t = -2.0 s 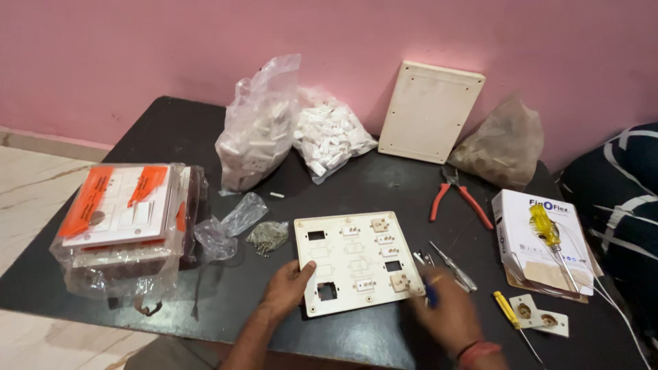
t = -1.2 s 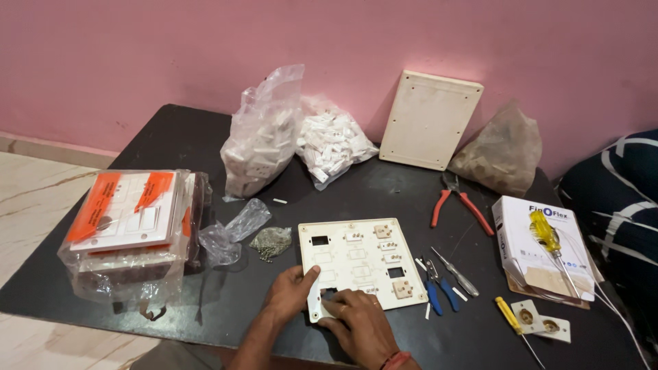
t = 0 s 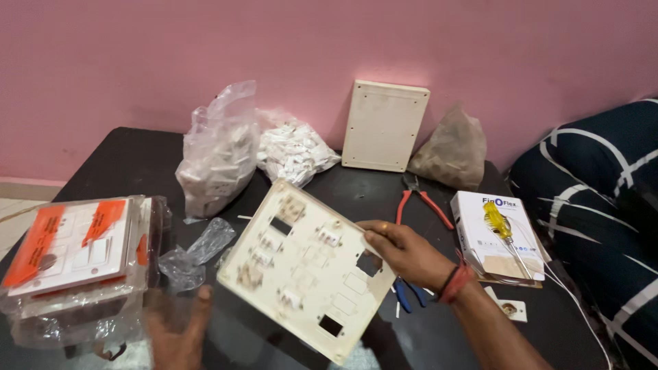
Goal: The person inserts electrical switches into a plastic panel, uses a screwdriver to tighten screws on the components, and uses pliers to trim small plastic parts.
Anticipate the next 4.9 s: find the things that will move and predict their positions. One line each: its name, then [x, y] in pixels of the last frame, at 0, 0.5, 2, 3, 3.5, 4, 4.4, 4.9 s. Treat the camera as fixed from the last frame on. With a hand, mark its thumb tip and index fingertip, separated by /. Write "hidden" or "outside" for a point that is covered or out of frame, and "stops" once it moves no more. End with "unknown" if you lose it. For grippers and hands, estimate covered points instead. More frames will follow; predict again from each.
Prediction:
white switch panel with cutouts: [306, 270] [324, 318] [312, 320] [311, 327] stops
blue-handled cutting pliers: [407, 291] [407, 291] [401, 274] [346, 290] [344, 291] [343, 294] [351, 295] [349, 290]
left hand: [208, 292]/[163, 281] [298, 297]/[257, 292] [288, 279]/[260, 281] [287, 280]/[260, 280] [289, 281]/[263, 285] stops
right hand: [365, 238]/[353, 232] [358, 236]/[350, 235] [405, 271]/[400, 270] [346, 291]/[350, 304] [346, 288]/[350, 300] [345, 289]/[347, 303] [349, 283]/[351, 299] [350, 302]/[353, 301]

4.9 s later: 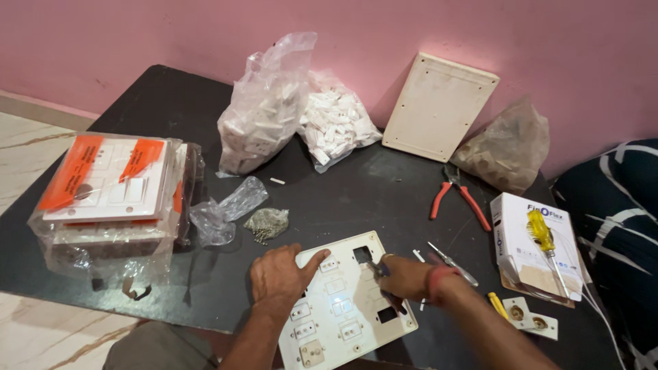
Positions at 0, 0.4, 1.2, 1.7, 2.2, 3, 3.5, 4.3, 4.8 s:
white switch panel with cutouts: [344, 304] [343, 302] [412, 223] [366, 264] [377, 272] [370, 286] [350, 279] stops
blue-handled cutting pliers: [382, 272] [443, 267] [471, 286] stops
white square bulb holder with brass socket: [543, 326] [543, 326] [543, 326] [543, 326] [543, 326] [543, 326] [549, 323] [422, 242] [390, 245]
left hand: [328, 254]/[299, 253] [326, 254]/[297, 249] [342, 190]/[317, 177] [321, 261]/[319, 244] [346, 232]/[358, 215] [333, 264]/[325, 248] [309, 255]/[309, 243] stops
right hand: [383, 284]/[383, 283] [430, 271]/[448, 265] [477, 278]/[466, 258] [400, 322]/[390, 301] [448, 273]/[467, 244] [383, 323]/[383, 314] [544, 316]/[570, 323] [424, 242]/[419, 227] [388, 241]/[386, 230]

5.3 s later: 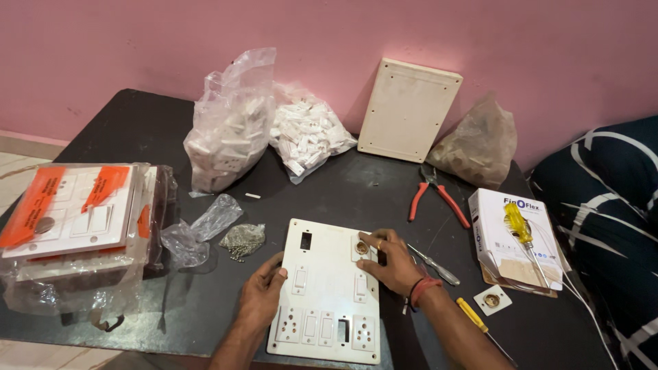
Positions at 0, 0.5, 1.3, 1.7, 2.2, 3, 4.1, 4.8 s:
white switch panel with cutouts: [327, 291] [328, 291] [328, 289] [325, 290] [326, 291] [367, 236] [342, 295] [339, 291]
blue-handled cutting pliers: [424, 288] [424, 288] [424, 288] [424, 288] [413, 274] [504, 295] [296, 314] [241, 302]
white square bulb holder with brass socket: [362, 249] [362, 249] [527, 294] [514, 295] stops
left hand: [285, 270]/[285, 256] [285, 270]/[284, 257] [284, 270]/[284, 257] [281, 270]/[279, 256] [282, 271]/[284, 258] [297, 222]/[302, 204] [263, 261]/[296, 266] [263, 260]/[291, 261]
right hand: [361, 266]/[360, 237] [358, 264]/[360, 236] [516, 300]/[540, 289] [493, 281]/[511, 278] [404, 282]/[421, 270] [440, 253]/[437, 248] [310, 311]/[325, 317] [303, 305]/[305, 319]

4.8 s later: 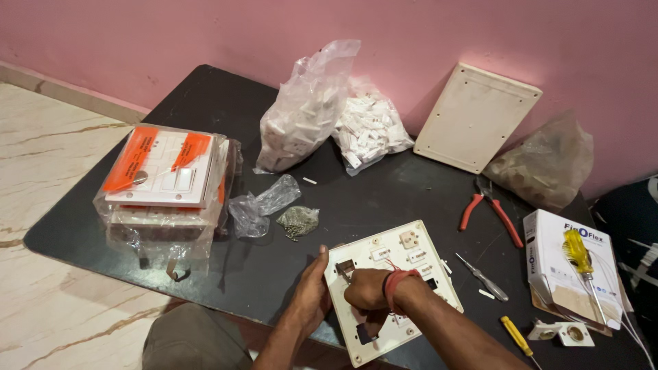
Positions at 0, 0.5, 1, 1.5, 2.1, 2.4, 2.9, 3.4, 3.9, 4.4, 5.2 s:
white switch panel with cutouts: [391, 292] [389, 292] [388, 306] [387, 312] [389, 310] [390, 309] [391, 305] [397, 298] [395, 299] [399, 292] [395, 288]
blue-handled cutting pliers: [352, 284] [349, 280] [348, 283] [346, 308] [364, 297] [362, 298] [363, 291] [369, 291] [370, 288] [375, 294] [370, 283]
right hand: [358, 298]/[357, 312] [355, 297]/[355, 310] [348, 295]/[347, 284] [346, 302]/[342, 312] [365, 302]/[363, 319] [363, 302]/[359, 315] [361, 291]/[358, 306] [372, 279]/[369, 294] [372, 278]/[369, 293] [367, 275]/[367, 291] [372, 274]/[370, 288]

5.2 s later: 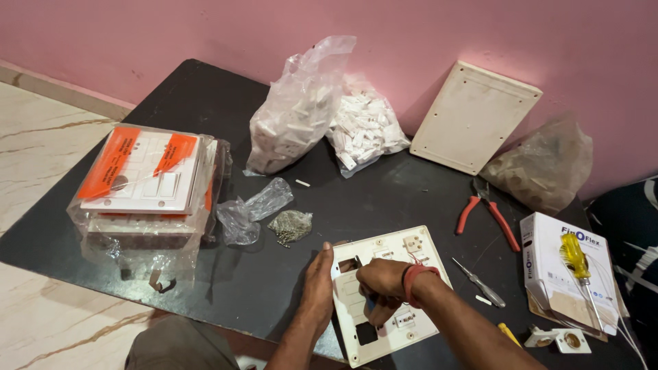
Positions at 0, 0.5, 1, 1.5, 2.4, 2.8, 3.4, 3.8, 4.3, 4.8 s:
white switch panel with cutouts: [393, 294] [394, 294] [396, 296] [395, 297] [391, 317] [389, 318] [385, 320] [389, 322] [390, 321] [391, 314]
blue-handled cutting pliers: [367, 288] [366, 298] [390, 276] [360, 246] [361, 249] [359, 248] [355, 257] [354, 255] [366, 244] [387, 249]
left hand: [326, 246]/[344, 247] [327, 245]/[346, 245] [329, 245]/[349, 247] [328, 245]/[351, 251] [335, 248]/[354, 261] [335, 248]/[353, 263] [333, 250]/[350, 263] [334, 252]/[351, 264] [339, 250]/[354, 264] [333, 247]/[348, 256]
right hand: [370, 280]/[367, 295] [367, 293]/[366, 310] [377, 281]/[379, 289] [348, 262]/[359, 246] [351, 267]/[361, 252] [353, 271]/[360, 248] [346, 277]/[362, 257] [348, 277]/[362, 260] [352, 262]/[363, 247] [369, 261]/[374, 253]

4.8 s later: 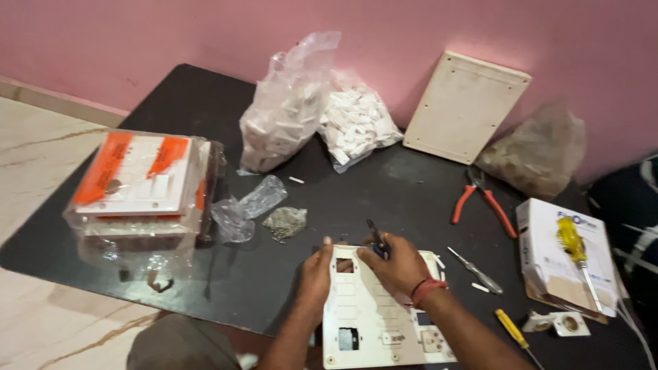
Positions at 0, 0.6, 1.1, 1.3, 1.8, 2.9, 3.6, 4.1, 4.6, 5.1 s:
white switch panel with cutouts: [387, 307] [387, 305] [389, 309] [388, 304] [387, 297] [385, 279] [349, 267] [351, 269] [349, 257] [350, 260]
blue-handled cutting pliers: [379, 243] [349, 241] [361, 253] [440, 225] [479, 339] [467, 243] [449, 325] [455, 298] [424, 300] [408, 292]
left hand: [327, 243]/[343, 251] [325, 239]/[346, 250] [329, 239]/[346, 256] [326, 239]/[347, 252] [316, 241]/[338, 249] [348, 285]/[347, 297] [328, 281]/[335, 280] [315, 280]/[315, 275] [336, 272]/[327, 271] [340, 274]/[328, 272]
right hand: [361, 255]/[367, 247] [344, 251]/[353, 249] [362, 264]/[364, 245] [425, 221]/[434, 216] [451, 329]/[456, 334] [440, 254]/[436, 248] [422, 317]/[418, 321] [432, 298]/[426, 298] [414, 302]/[421, 306] [396, 292]/[409, 312]

